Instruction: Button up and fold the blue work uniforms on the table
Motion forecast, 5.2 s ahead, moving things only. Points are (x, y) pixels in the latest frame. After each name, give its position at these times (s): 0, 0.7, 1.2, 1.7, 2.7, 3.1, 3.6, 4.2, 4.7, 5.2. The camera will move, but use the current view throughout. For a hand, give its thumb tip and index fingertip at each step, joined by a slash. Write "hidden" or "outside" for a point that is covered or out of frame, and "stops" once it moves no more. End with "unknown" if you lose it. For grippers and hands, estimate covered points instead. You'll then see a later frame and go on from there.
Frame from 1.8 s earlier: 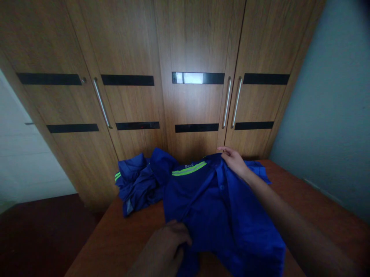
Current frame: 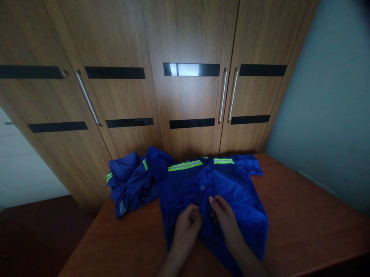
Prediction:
left hand: (202, 215)/(202, 218) (200, 209)/(199, 215) (199, 210)/(195, 211) (209, 222)/(213, 235) (210, 213)/(211, 221) (206, 212)/(206, 223) (206, 224)/(208, 227) (204, 222)/(206, 221) (195, 219)/(198, 223) (157, 218)/(156, 225)
right hand: (209, 200)/(209, 207) (209, 209)/(209, 217) (204, 225)/(203, 211) (216, 216)/(211, 219) (215, 219)/(210, 213) (211, 222)/(208, 214) (214, 216)/(208, 215) (211, 218)/(209, 224) (208, 225)/(208, 236) (238, 212)/(236, 215)

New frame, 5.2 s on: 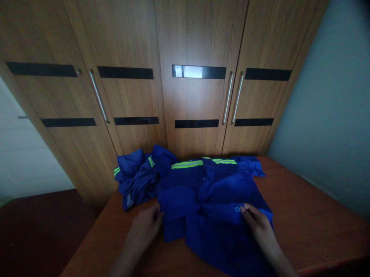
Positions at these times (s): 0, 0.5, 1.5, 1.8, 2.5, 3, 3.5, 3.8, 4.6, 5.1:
blue work shirt with reflective stripes: (213, 206) (213, 203) (213, 202) (213, 201) (211, 202) stops
left hand: (162, 211)/(160, 218) (196, 208)/(200, 204) (197, 199)/(205, 198) (196, 197)/(206, 196) (181, 186)/(189, 185) (183, 198)/(186, 202) (201, 193)/(203, 192) (201, 185)/(204, 185) (204, 189)/(210, 190) (203, 187)/(208, 182)
right hand: (241, 209)/(238, 212) (213, 212)/(205, 202) (206, 198)/(202, 200) (206, 202)/(202, 199) (225, 192)/(221, 191) (226, 197)/(225, 202) (209, 186)/(205, 186) (215, 172)/(213, 170) (210, 164)/(210, 166) (220, 164)/(219, 161)

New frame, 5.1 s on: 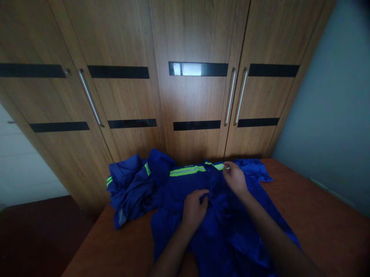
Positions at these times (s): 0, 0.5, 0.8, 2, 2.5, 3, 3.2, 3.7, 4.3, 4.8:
left hand: (206, 198)/(211, 191) (197, 188)/(200, 184) (196, 188)/(199, 184) (199, 192)/(204, 190) (200, 192)/(207, 190) (181, 183)/(186, 187) (187, 193)/(189, 201) (208, 200)/(208, 195) (201, 201)/(202, 198) (199, 196)/(204, 191)
right hand: (225, 171)/(223, 167) (211, 192)/(202, 185) (207, 192)/(200, 185) (208, 189)/(202, 187) (208, 188)/(203, 186) (238, 174)/(235, 175) (233, 182)/(231, 186) (225, 188)/(211, 178) (210, 190)/(213, 194) (207, 197)/(202, 190)

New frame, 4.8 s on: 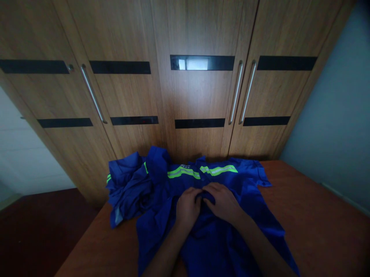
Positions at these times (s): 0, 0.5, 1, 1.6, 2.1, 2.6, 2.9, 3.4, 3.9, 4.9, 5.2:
left hand: (198, 197)/(204, 192) (200, 198)/(203, 196) (201, 197)/(203, 194) (199, 197)/(205, 192) (189, 187)/(195, 183) (182, 202)/(183, 207) (198, 200)/(201, 198) (193, 199)/(195, 198) (195, 198)/(204, 189) (197, 195)/(203, 192) (198, 195)/(204, 192)
right hand: (207, 199)/(202, 191) (207, 198)/(201, 192) (208, 198)/(201, 194) (206, 196)/(205, 196) (221, 184)/(216, 181) (228, 198)/(227, 204) (227, 198)/(223, 202) (193, 182)/(191, 179) (193, 163)/(193, 159) (205, 198)/(201, 195) (207, 199)/(203, 194)

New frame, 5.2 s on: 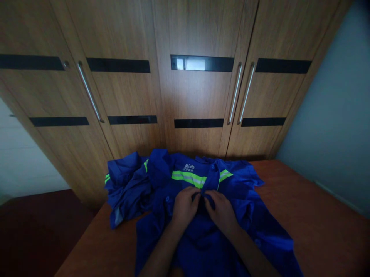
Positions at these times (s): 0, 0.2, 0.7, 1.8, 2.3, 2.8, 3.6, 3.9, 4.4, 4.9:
left hand: (198, 194)/(204, 191) (198, 195)/(206, 194) (198, 197)/(206, 196) (176, 192)/(177, 198) (198, 195)/(203, 191) (199, 197)/(201, 192) (197, 193)/(202, 189) (197, 196)/(205, 192) (198, 197)/(206, 193) (197, 193)/(206, 187)
right hand: (208, 198)/(203, 193) (207, 199)/(202, 192) (207, 200)/(203, 198) (241, 184)/(238, 184) (212, 196)/(204, 193) (211, 193)/(204, 187) (208, 195)/(203, 192) (208, 196)/(204, 191) (208, 196)/(205, 191) (216, 187)/(213, 184)

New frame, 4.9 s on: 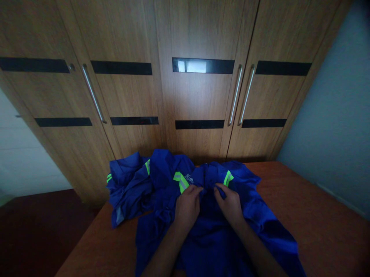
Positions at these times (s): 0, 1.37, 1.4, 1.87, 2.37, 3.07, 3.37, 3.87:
blue work shirt with reflective stripes: (208, 214) (208, 217) (209, 217) (162, 157) (131, 200) (132, 199) (131, 199) (127, 203)
left hand: (197, 193)/(206, 188) (217, 218)/(201, 188) (215, 214)/(202, 188) (153, 146)/(146, 132) (133, 168)/(130, 158) (147, 176)/(143, 160) (146, 177)/(136, 160) (189, 195)/(190, 182)
right hand: (217, 188)/(213, 185) (217, 206)/(205, 204) (217, 206)/(205, 204) (214, 194)/(208, 181) (212, 203)/(208, 200) (214, 207)/(207, 205) (214, 209)/(206, 205) (207, 210)/(199, 208)

